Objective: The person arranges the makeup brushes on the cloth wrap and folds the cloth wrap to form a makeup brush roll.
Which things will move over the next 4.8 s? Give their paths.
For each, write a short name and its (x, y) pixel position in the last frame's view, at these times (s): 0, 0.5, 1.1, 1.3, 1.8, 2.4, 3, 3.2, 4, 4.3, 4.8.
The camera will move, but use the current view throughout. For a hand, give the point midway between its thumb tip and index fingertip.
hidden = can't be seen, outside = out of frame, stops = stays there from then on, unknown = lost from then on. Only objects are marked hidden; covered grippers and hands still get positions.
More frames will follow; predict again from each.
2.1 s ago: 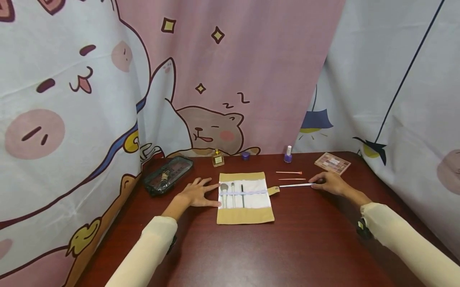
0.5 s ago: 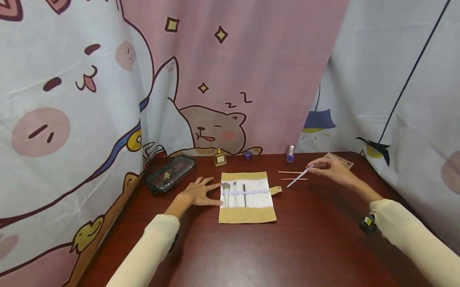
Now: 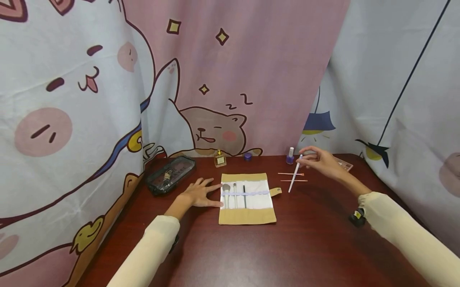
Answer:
white makeup brush: (295, 175) (283, 174) (268, 169) (262, 171) (257, 172) (252, 177) (252, 186) (252, 190) (253, 196) stops
right hand: (305, 158) (291, 156) (273, 155) (266, 156) (259, 158) (255, 165) (255, 174) (255, 177) (256, 189) (256, 191) (256, 194)

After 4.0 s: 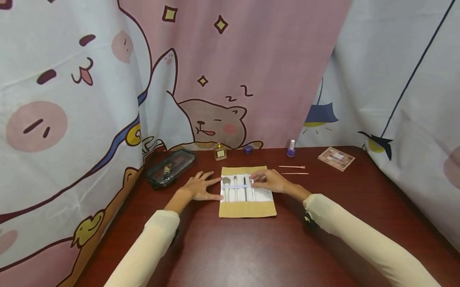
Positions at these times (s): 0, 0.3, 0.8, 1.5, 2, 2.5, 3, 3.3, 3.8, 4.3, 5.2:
thin pink makeup brush: (295, 174) (295, 174) (295, 174) (295, 174) (295, 174) (295, 174) (294, 175) (295, 174) (296, 172) (294, 168) (271, 171)
right hand: (256, 183) (256, 185) (257, 188) (265, 182) (284, 174) (304, 171) (310, 175) (311, 175) (310, 168) (304, 157) (274, 158)

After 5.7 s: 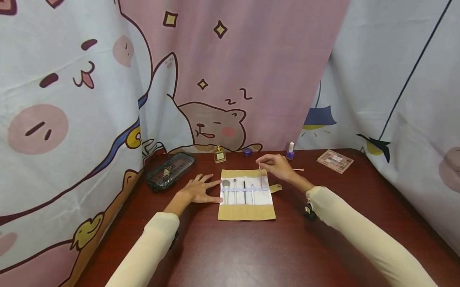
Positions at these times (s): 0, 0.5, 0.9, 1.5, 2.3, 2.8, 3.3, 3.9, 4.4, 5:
thin pink makeup brush: (260, 175) (258, 178) (259, 183) (260, 194) stops
right hand: (263, 163) (260, 166) (262, 172) (263, 183) (264, 191) (274, 178) (296, 165) (301, 168) (301, 171) (304, 173)

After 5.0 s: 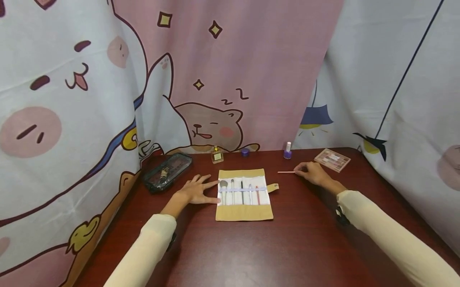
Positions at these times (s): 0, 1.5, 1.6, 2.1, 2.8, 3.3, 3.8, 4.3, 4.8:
pale pink makeup brush: (289, 172) (276, 169) (274, 169) (269, 174) (265, 176) (262, 176) (262, 181) (263, 188) (263, 193)
right hand: (301, 172) (281, 158) (279, 159) (272, 163) (269, 167) (266, 167) (265, 173) (266, 179) (266, 185)

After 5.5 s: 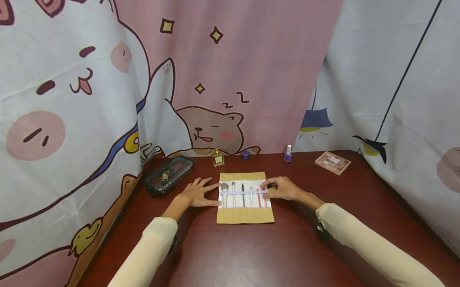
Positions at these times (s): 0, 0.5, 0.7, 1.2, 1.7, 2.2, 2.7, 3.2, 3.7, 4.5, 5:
yellow and white cloth brush wrap: (244, 198) (244, 198) (244, 198) (245, 196) (249, 199) (258, 201) stops
white makeup brush: (252, 196) (252, 196) (252, 196) (254, 195) (259, 195) (261, 193) (260, 194) (260, 194) hidden hidden hidden
thin pink makeup brush: (259, 198) (259, 198) (259, 198) (260, 192) (265, 191) (262, 187) (260, 189) (260, 189) (259, 192) (259, 193) hidden
pale pink makeup brush: (264, 197) (264, 197) (265, 198) (266, 189) (268, 188) (263, 184) (260, 185) (259, 185) (259, 189) (260, 190) hidden
left hand: (225, 194) (225, 194) (225, 194) (228, 197) (230, 205) (240, 224) (245, 223) (240, 220) (236, 207) (244, 208) (244, 205)
right hand: (267, 193) (267, 192) (266, 190) (264, 213) (278, 208) (286, 195) (284, 206) (285, 215) (286, 201) (281, 202) (280, 203)

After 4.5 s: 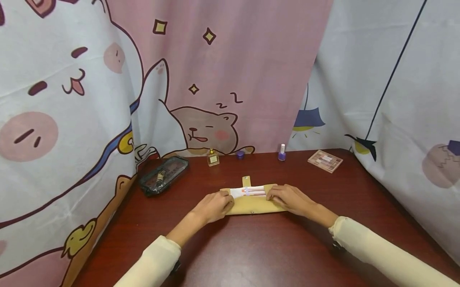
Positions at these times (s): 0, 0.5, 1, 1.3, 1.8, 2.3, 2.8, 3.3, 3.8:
left hand: (238, 207) (238, 204) (236, 193) (238, 192) (247, 183) (250, 185) (251, 188) (252, 194) (251, 192)
right hand: (275, 200) (274, 201) (270, 190) (262, 190) (255, 192) stops

